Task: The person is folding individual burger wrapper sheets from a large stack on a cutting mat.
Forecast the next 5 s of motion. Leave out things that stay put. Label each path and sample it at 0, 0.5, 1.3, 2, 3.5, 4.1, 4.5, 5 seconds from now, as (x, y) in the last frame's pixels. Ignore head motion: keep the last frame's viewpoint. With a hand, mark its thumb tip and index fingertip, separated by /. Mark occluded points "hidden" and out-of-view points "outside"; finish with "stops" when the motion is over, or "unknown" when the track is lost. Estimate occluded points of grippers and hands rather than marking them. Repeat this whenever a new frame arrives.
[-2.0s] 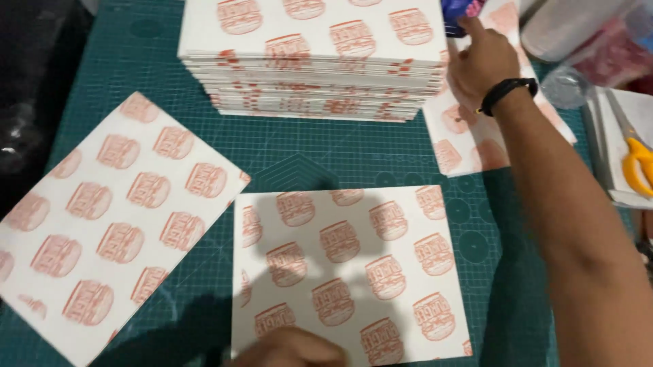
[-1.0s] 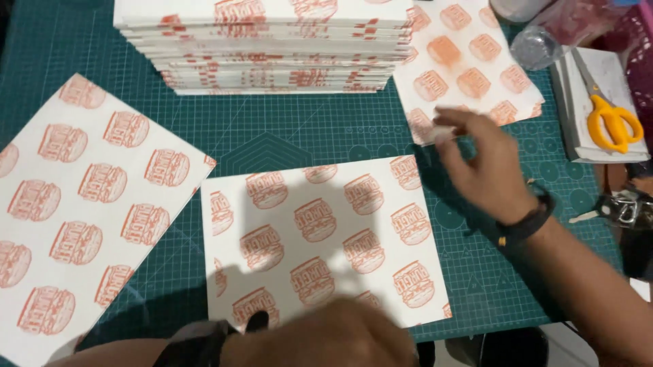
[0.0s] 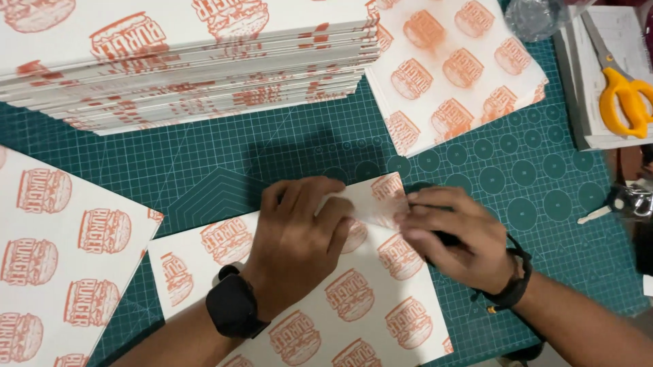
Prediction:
left hand: (350, 213)/(345, 214) (331, 215)/(337, 229) (344, 219)/(345, 225) (344, 221)/(348, 226) (341, 225)/(345, 226) (331, 224)/(348, 226) (331, 222)/(343, 231) (327, 224)/(342, 231)
right hand: (406, 231)/(411, 221) (421, 220)/(433, 191) (402, 217)/(411, 185) (402, 206)/(413, 165) (404, 215)/(404, 195) (418, 210)/(419, 182) (416, 219)/(418, 199) (415, 216)/(421, 190)

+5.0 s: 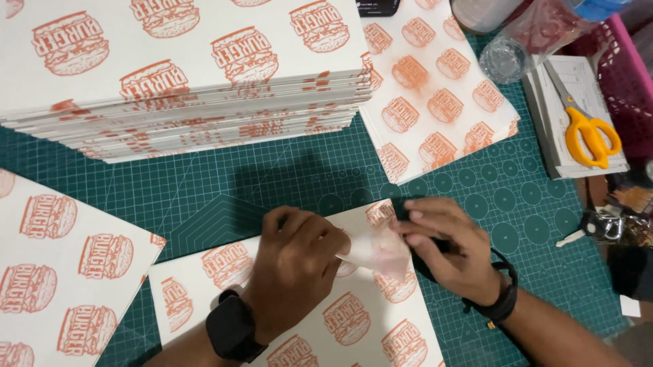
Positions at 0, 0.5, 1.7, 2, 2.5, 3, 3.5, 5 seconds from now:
left hand: (325, 248)/(340, 254) (324, 245)/(342, 250) (329, 246)/(343, 251) (326, 244)/(347, 235) (327, 245)/(343, 250) stops
right hand: (407, 239)/(412, 215) (412, 235)/(407, 210) (394, 232)/(393, 208) (398, 230)/(405, 197) (390, 233)/(393, 203) (391, 232)/(395, 203) (392, 234)/(396, 209) (416, 227)/(415, 202)

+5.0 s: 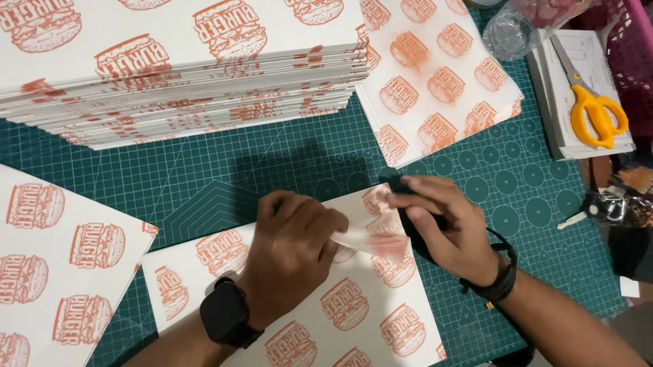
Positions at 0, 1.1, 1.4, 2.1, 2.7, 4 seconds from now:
right hand: (414, 212)/(412, 186) (389, 217)/(402, 173) (391, 217)/(405, 174) (394, 222)/(407, 177) (409, 216)/(412, 184) (408, 216)/(406, 193)

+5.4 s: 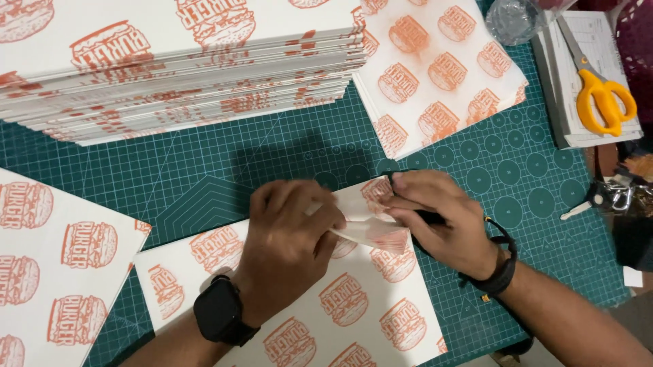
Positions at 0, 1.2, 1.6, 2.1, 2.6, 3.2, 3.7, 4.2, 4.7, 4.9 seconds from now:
left hand: (326, 224)/(334, 227) (323, 225)/(342, 208) (322, 221)/(340, 216) (322, 221)/(339, 213) (324, 223)/(335, 230) (322, 222)/(336, 224) (330, 218)/(337, 223) (330, 218)/(335, 222) (328, 222)/(335, 228) (328, 221)/(337, 228)
right hand: (393, 213)/(398, 191) (388, 209)/(398, 167) (401, 207)/(406, 170) (396, 206)/(402, 166) (395, 202)/(393, 175) (390, 205)/(394, 171) (391, 206)/(395, 178) (394, 206)/(397, 184) (400, 209)/(407, 185) (386, 208)/(396, 168)

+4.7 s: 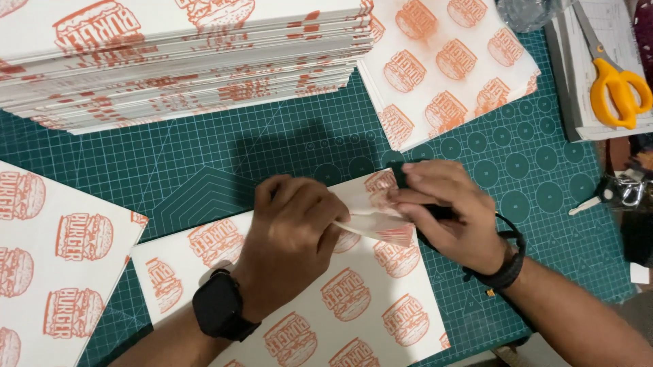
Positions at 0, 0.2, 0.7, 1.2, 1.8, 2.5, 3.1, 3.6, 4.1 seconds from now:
left hand: (330, 218)/(338, 223) (330, 217)/(339, 224) (331, 219)/(345, 222) (334, 209)/(340, 218) (344, 211)/(347, 218) (341, 216)/(341, 218) (333, 217)/(341, 222) (338, 214)/(340, 220) (348, 231)/(358, 233)
right hand: (404, 204)/(412, 180) (389, 202)/(400, 162) (400, 199)/(403, 163) (400, 208)/(408, 183) (404, 207)/(414, 186) (409, 210)/(413, 181) (400, 204)/(404, 179) (402, 240)/(441, 201) (409, 261)/(425, 205)

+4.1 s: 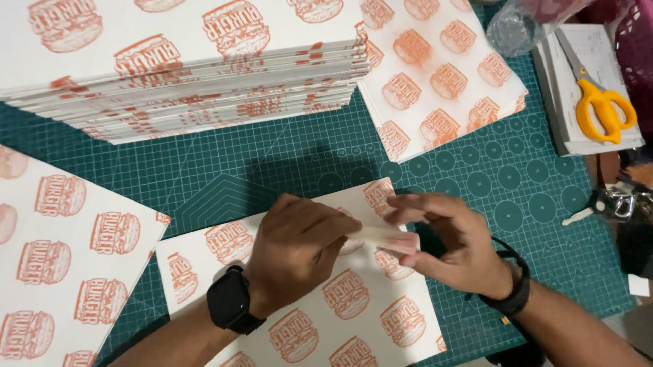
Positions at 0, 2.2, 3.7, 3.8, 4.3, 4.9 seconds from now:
thin sheaf of burger wrapper sheets: (67, 257) hidden (337, 205) (334, 204) (343, 235) (370, 256)
flat pile of burger wrapper sheets: (304, 287) hidden (296, 332) stops
right hand: (403, 258)/(414, 206) (409, 223)/(397, 226) (466, 220)/(453, 179) (479, 218)/(468, 192) (472, 217)/(473, 165) (466, 240)/(479, 166)

